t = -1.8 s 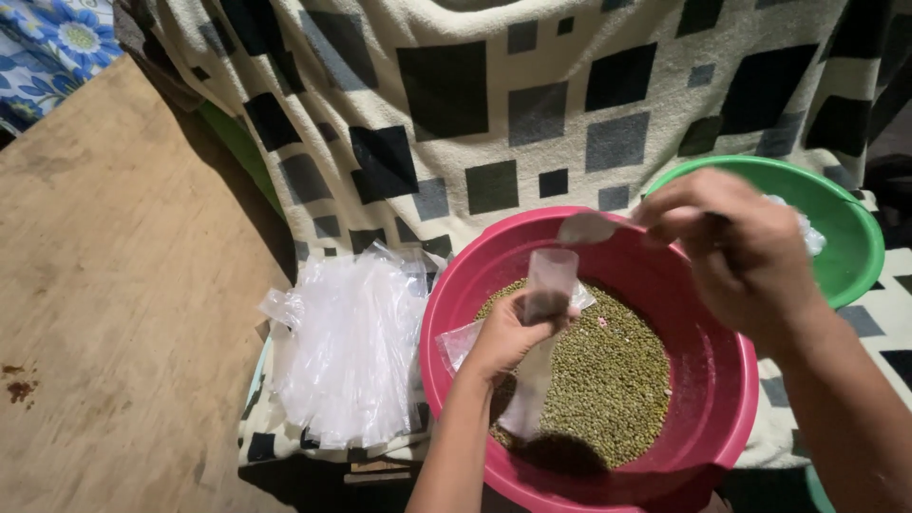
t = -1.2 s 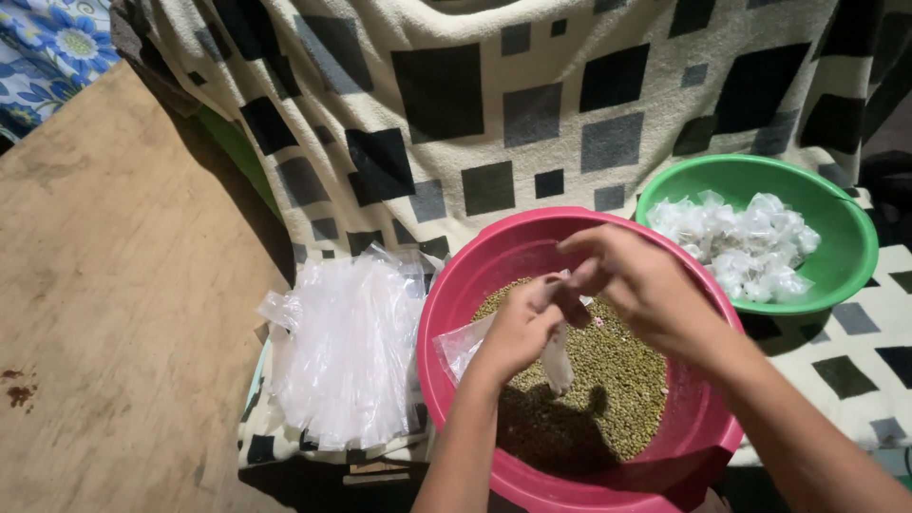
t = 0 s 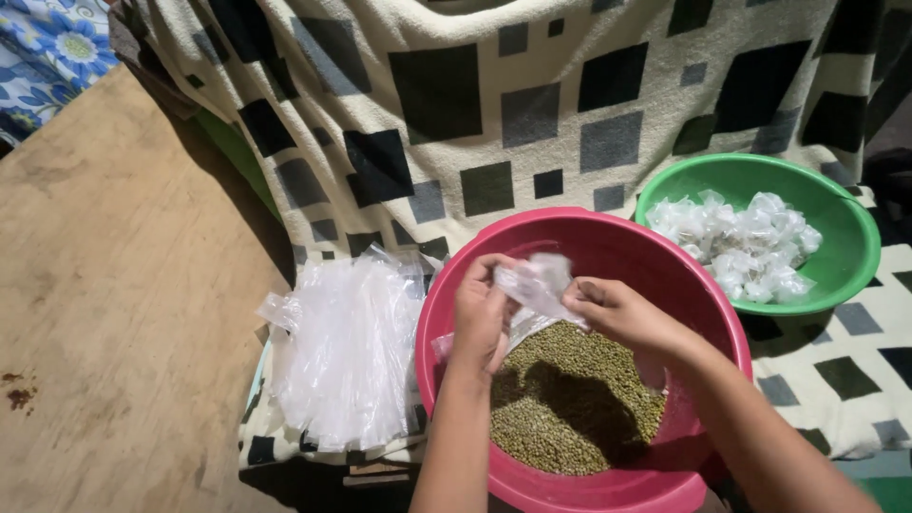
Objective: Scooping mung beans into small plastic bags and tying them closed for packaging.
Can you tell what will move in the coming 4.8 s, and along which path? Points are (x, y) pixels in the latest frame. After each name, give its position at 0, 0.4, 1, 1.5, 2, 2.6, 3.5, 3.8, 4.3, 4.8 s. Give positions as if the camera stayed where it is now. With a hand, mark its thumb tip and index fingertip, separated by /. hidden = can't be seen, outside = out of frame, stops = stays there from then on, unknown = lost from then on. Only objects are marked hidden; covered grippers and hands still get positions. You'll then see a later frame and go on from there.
metal spoon with dark handle: (644, 359) (620, 352) hidden hidden hidden hidden (595, 336) (665, 274) (648, 247) (614, 226)
small clear plastic bag: (534, 288) (554, 302) (554, 303) (559, 303) (588, 261) hidden hidden hidden hidden hidden
small clear plastic bag: (519, 325) (519, 325) (519, 325) (519, 325) (519, 325) (519, 325) (517, 281) (518, 292) (526, 298) (528, 301)
left hand: (512, 273)/(511, 269) (559, 301)/(555, 289) (554, 307)/(549, 296) (547, 284)/(552, 293) (532, 287)/(537, 293) (492, 296)/(492, 287) (514, 263)/(514, 258) (524, 274)/(529, 291) (541, 282)/(549, 300) (535, 296)/(548, 288)
right hand: (567, 305)/(569, 316) (564, 282)/(561, 291) (565, 310)/(570, 296) (567, 304)/(562, 286) (596, 265)/(601, 253) (625, 217)/(607, 227) (612, 294)/(605, 322) (715, 223)/(688, 249) (697, 192)/(667, 221) (652, 217)/(630, 222)

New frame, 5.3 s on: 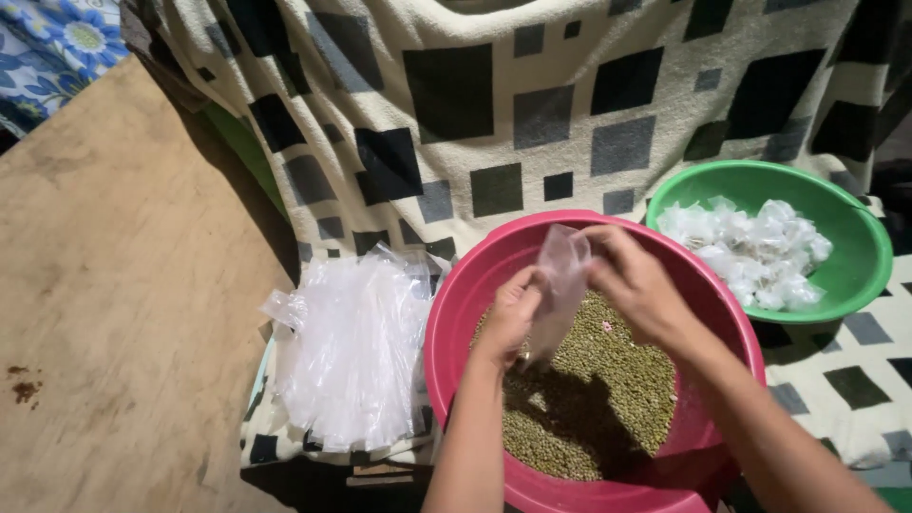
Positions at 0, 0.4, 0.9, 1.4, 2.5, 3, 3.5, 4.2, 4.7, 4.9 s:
metal spoon with dark handle: (626, 277) (623, 304) (619, 359) hidden hidden hidden hidden (595, 334) (623, 298) (624, 303)
small clear plastic bag: (554, 296) (571, 279) (524, 288) (550, 297) (570, 294) (558, 275) (719, 167) hidden hidden hidden
small clear plastic bag: hidden hidden hidden hidden hidden hidden hidden (372, 351) (478, 319) (483, 341)
left hand: (549, 283)/(561, 275) (553, 320)/(555, 299) (507, 264)/(507, 264) (548, 293)/(538, 283) (576, 306)/(578, 309) (535, 273)/(544, 278) (396, 308)/(399, 309) (387, 384)/(386, 378) (561, 303)/(561, 296) (554, 313)/(541, 296)
right hand: (583, 269)/(574, 238) (604, 241)/(595, 226) (548, 323)/(541, 317) (551, 295)/(553, 270) (573, 292)/(573, 279) (564, 280)/(566, 271) (733, 166)/(743, 161) (569, 292)/(550, 302) (621, 252)/(603, 264) (614, 266)/(621, 294)

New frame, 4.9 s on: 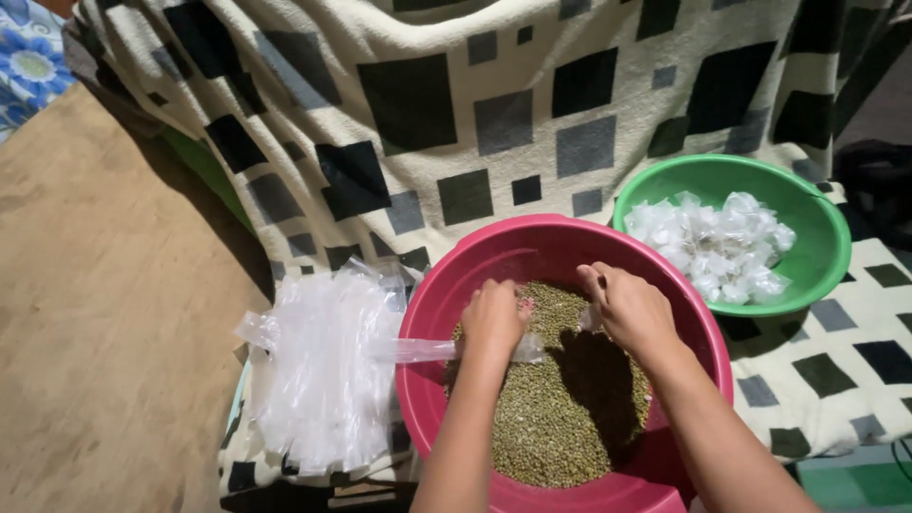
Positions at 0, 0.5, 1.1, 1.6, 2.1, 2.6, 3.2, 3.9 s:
metal spoon with dark handle: (594, 305) (575, 304) (596, 295) (599, 276) (566, 282) (592, 288) (595, 279) (611, 282)
small clear plastic bag: (459, 349) (456, 345) (467, 345) (477, 347) (492, 342) (514, 312) (550, 316) (533, 266)
left hand: (528, 317)/(515, 301) (513, 334)/(516, 336) (513, 295)/(511, 304) (534, 300)/(530, 316) (496, 272)/(532, 294) (502, 271)/(518, 275) (573, 361)/(582, 316) (509, 296)/(507, 289)
right hand: (581, 269)/(592, 296) (576, 288)/(578, 293) (618, 253)/(607, 277) (615, 245)/(604, 266) (587, 273)/(573, 281) (597, 264)/(574, 268) (570, 270)/(571, 267) (589, 237)/(576, 232)

